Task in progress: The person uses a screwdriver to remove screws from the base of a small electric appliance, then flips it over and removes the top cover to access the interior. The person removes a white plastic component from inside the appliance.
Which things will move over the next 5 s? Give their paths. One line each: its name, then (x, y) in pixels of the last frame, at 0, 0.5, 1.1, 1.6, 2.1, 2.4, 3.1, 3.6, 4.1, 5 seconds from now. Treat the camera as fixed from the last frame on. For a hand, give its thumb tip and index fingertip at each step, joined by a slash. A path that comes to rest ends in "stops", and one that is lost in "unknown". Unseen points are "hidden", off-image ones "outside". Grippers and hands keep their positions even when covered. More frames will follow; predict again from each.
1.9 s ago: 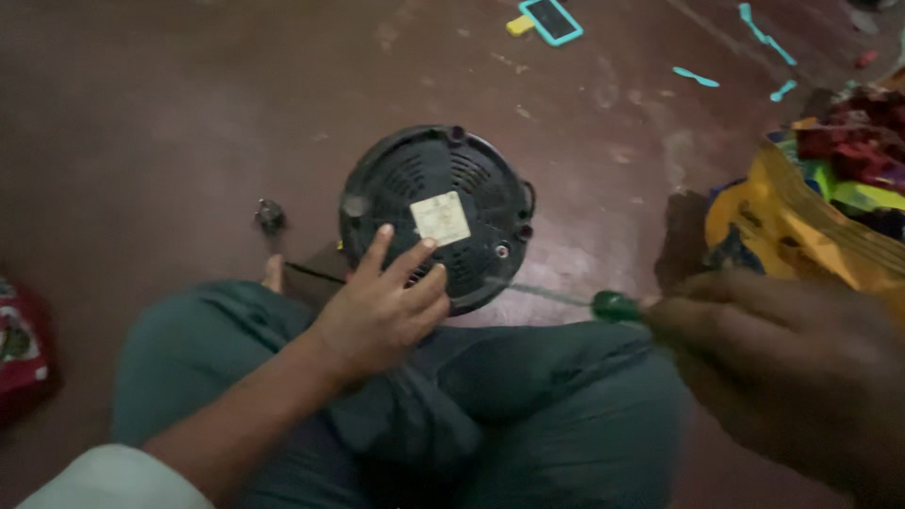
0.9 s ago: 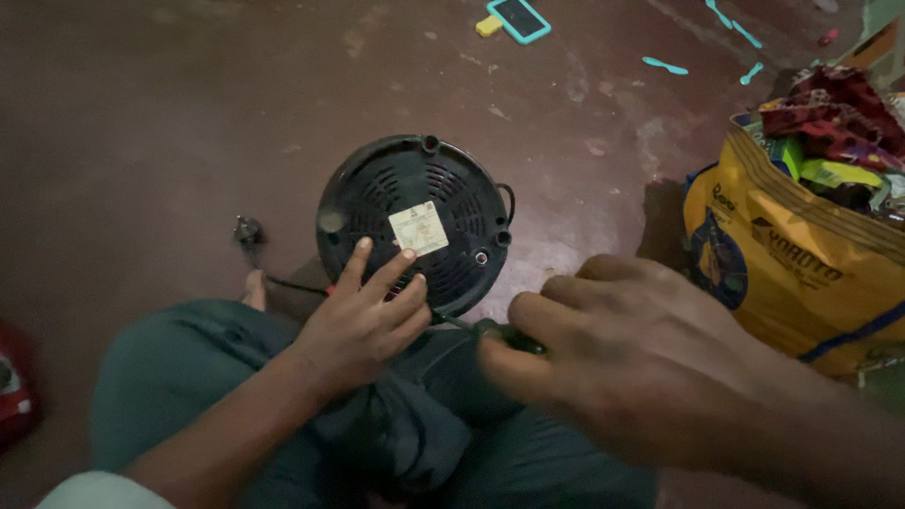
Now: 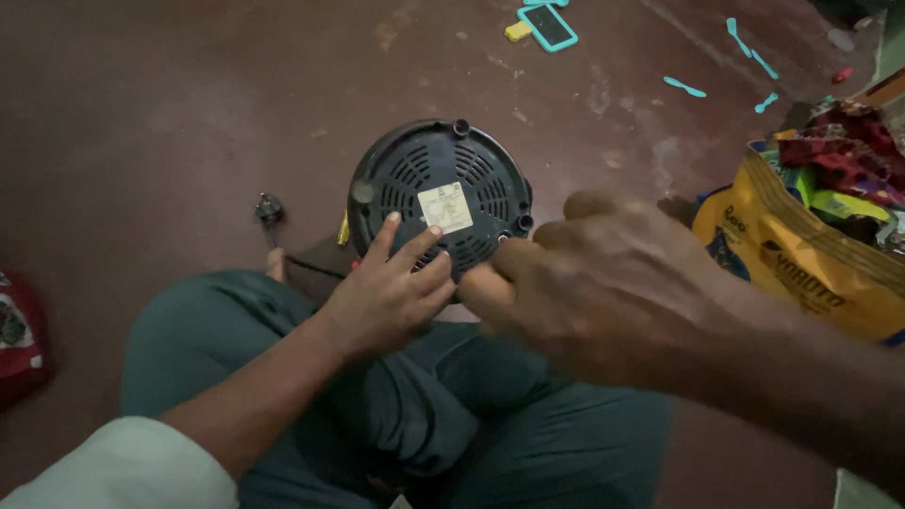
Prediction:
red and black electric appliance: (440, 211) (437, 198) (430, 191) (430, 190) (424, 186) (424, 186) (424, 184) (423, 184) (426, 187) (414, 179)
green-handled screwdriver: (504, 277) (498, 258) (478, 242) (485, 240) (484, 233) (476, 236) (478, 218) (478, 216) (484, 233) (606, 197)
left hand: (429, 306)/(446, 284) (431, 282)/(445, 267) (433, 268)/(449, 254) (428, 271)/(443, 254) (429, 262)/(441, 247) (430, 267)/(444, 248) (431, 263)/(444, 244) (433, 262)/(444, 244) (433, 264)/(443, 249) (366, 146)/(322, 126)
right hand: (507, 305)/(539, 300) (541, 294)/(576, 249) (487, 250)/(489, 200) (490, 247)/(490, 203) (495, 241)/(522, 204) (483, 282)/(513, 212) (473, 232)/(491, 178) (484, 223)/(500, 173) (492, 252)/(521, 205) (641, 185)/(654, 153)

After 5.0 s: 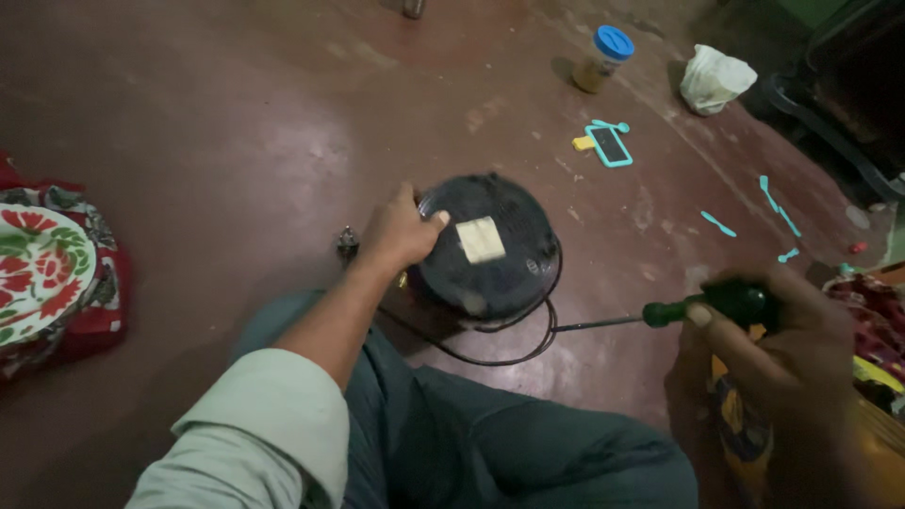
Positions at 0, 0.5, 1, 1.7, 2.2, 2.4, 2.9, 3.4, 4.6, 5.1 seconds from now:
red and black electric appliance: (484, 249) (513, 274) (523, 288) (537, 299) (548, 314) (541, 328) (539, 286) (562, 304) (549, 272) (527, 273)
green-handled screwdriver: (667, 312) (620, 331) (591, 319) (597, 319) (688, 356) (589, 336) (630, 408) hidden (588, 353) (585, 380)
left hand: (453, 212)/(417, 185) (487, 224)/(464, 210) (487, 249)/(487, 205) (517, 256)/(518, 209) (554, 276)/(557, 232) (533, 288)/(539, 238) (508, 252)/(492, 237) (522, 338)/(582, 275) (502, 327)/(537, 277) (489, 342)/(519, 287)
right hand: (702, 311)/(717, 288) (661, 344)/(681, 312) (623, 341)/(639, 315) (631, 340)/(644, 317) (712, 338)/(724, 319) (560, 348)/(585, 311) (503, 367)/(538, 282) (562, 376)/(588, 295) (549, 353)/(582, 305) (523, 353)/(552, 309)

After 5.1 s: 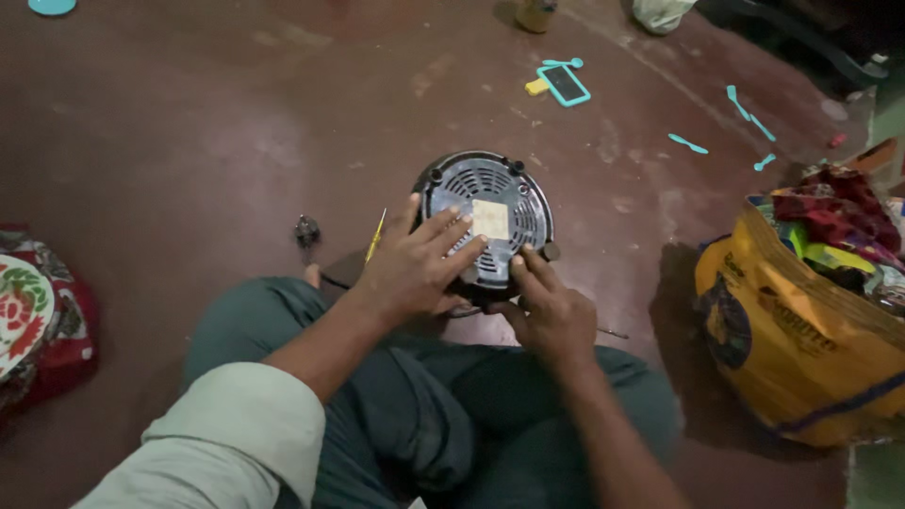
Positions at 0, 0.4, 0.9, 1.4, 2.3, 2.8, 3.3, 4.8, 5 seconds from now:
red and black electric appliance: (484, 226) (470, 235) (462, 240) (470, 250) (475, 242) (471, 237) (486, 237) (476, 230) (483, 233)
green-handled screwdriver: (559, 320) (547, 306) (595, 302) (584, 316) (547, 284) (535, 275) (572, 280) (569, 279) (589, 285)
left hand: (459, 302)/(477, 241) (455, 318)/(466, 255) (453, 327)/(463, 269) (453, 332)/(470, 283) (458, 320)/(476, 269) (470, 321)/(476, 262) (477, 298)/(490, 264) (496, 281)/(501, 249) (503, 286)/(505, 257)
right hand: (496, 306)/(515, 257) (507, 305)/(526, 273) (685, 296)/(619, 310) (646, 301)/(590, 329) (568, 266)/(561, 268) (550, 300)/(579, 261) (584, 301)/(596, 267) (609, 323)/(581, 263) (621, 318)/(616, 277)

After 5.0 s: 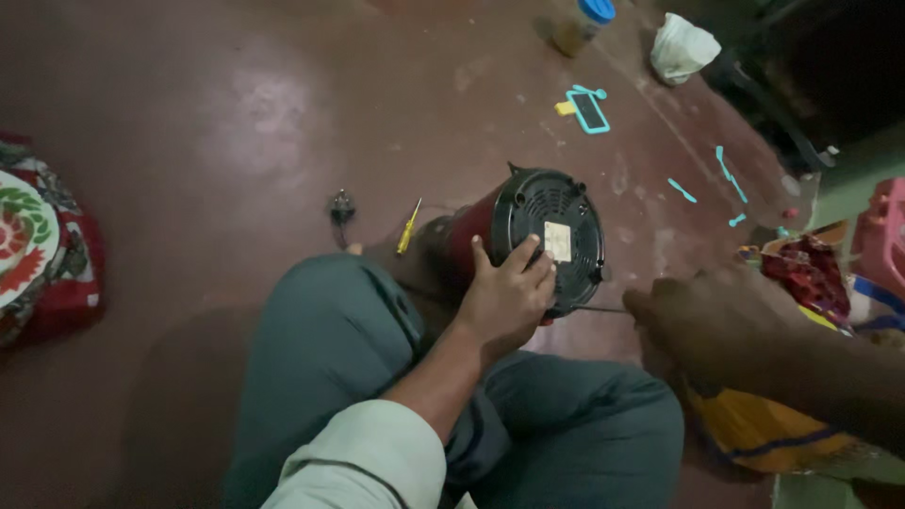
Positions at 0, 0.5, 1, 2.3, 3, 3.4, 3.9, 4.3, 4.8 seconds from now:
red and black electric appliance: (530, 245) (526, 239) (523, 240) (545, 312) (526, 288) (533, 287) (534, 293) (541, 294) (544, 290)
green-handled screwdriver: (626, 311) (610, 301) (641, 278) (645, 291) (620, 282) (605, 274) (578, 272) (574, 264) (596, 262)
left hand: (542, 299)/(547, 270) (529, 293)/(538, 265) (526, 318)/(536, 265) (519, 281)/(517, 234) (494, 261)/(493, 216) (503, 256)/(503, 217) (508, 265)/(504, 227) (520, 264)/(514, 223) (521, 257)/(510, 218)
right hand: (655, 346)/(651, 308) (671, 343)/(630, 290) (649, 293)/(658, 275) (669, 321)/(684, 286) (627, 310)/(643, 285) (625, 311)/(629, 287) (611, 317)/(600, 298) (607, 301)/(599, 271) (611, 293)/(628, 269)

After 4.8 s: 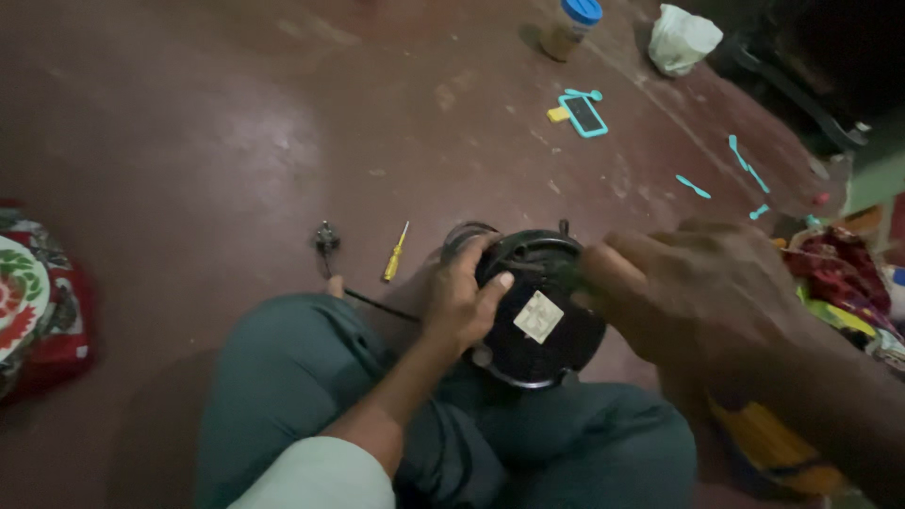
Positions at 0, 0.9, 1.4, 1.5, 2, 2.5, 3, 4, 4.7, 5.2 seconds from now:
red and black electric appliance: (533, 308) (531, 304) (533, 305) (534, 305) (534, 294) (515, 266) (533, 256) (522, 247) (537, 260) (529, 290)
green-handled screwdriver: (573, 279) (557, 273) (555, 271) (557, 270) (621, 230) (543, 321) (564, 319) (599, 316) (617, 354) (631, 386)
left hand: (506, 275)/(493, 235) (502, 271)/(488, 233) (503, 271)/(491, 233) (504, 270)/(491, 232) (499, 272)/(476, 234) (493, 277)/(439, 244) (515, 267)/(510, 196) (533, 238)/(535, 190) (521, 329)/(533, 276) (494, 365)/(511, 329)
right hand: (591, 312)/(609, 284) (571, 315)/(592, 268) (572, 302)/(580, 259) (578, 302)/(598, 269) (674, 223)/(680, 203) (521, 352)/(531, 280) (587, 314)/(584, 252) (556, 241)/(574, 211) (537, 338)/(562, 296) (521, 380)/(547, 339)

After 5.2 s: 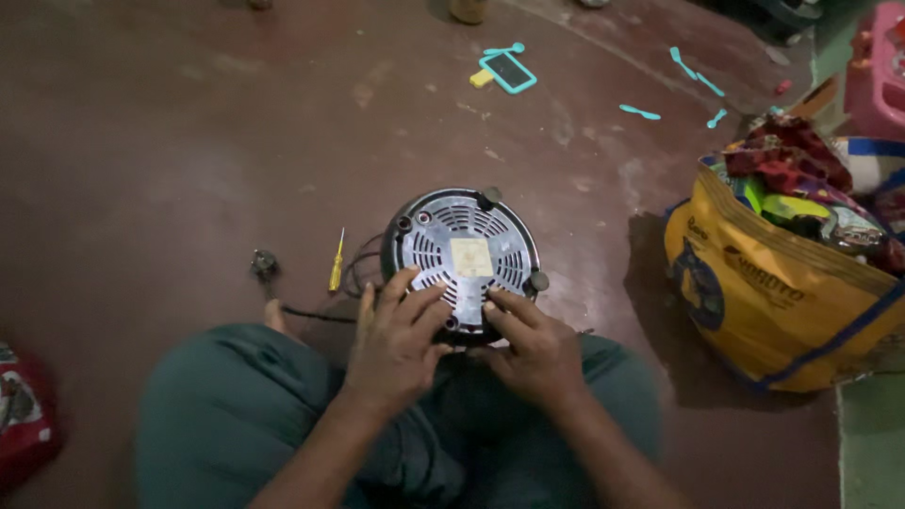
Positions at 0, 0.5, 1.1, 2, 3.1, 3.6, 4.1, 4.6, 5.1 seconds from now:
red and black electric appliance: (461, 264) (467, 273) (477, 301) (467, 307) (481, 300) (484, 295) (482, 299) (481, 300) (491, 306)
green-handled screwdriver: (583, 332) (587, 335) (659, 407) (590, 407) (521, 379) (568, 365) (555, 285) (541, 204) (494, 225)
left hand: (444, 347)/(449, 308) (449, 366)/(454, 320) (457, 394)/(467, 358) (447, 406)/(455, 374) (465, 385)/(472, 359) (468, 318)/(425, 256) (479, 302)/(427, 242) (481, 298)/(432, 248) (474, 286)/(438, 243)
right hand: (477, 355)/(490, 308) (472, 368)/(485, 331) (817, 435)/(757, 421) (705, 441)/(666, 445) (582, 436)/(567, 386) (614, 405)/(603, 365) (648, 325)/(636, 281) (518, 247)/(503, 197) (491, 268)/(466, 225)

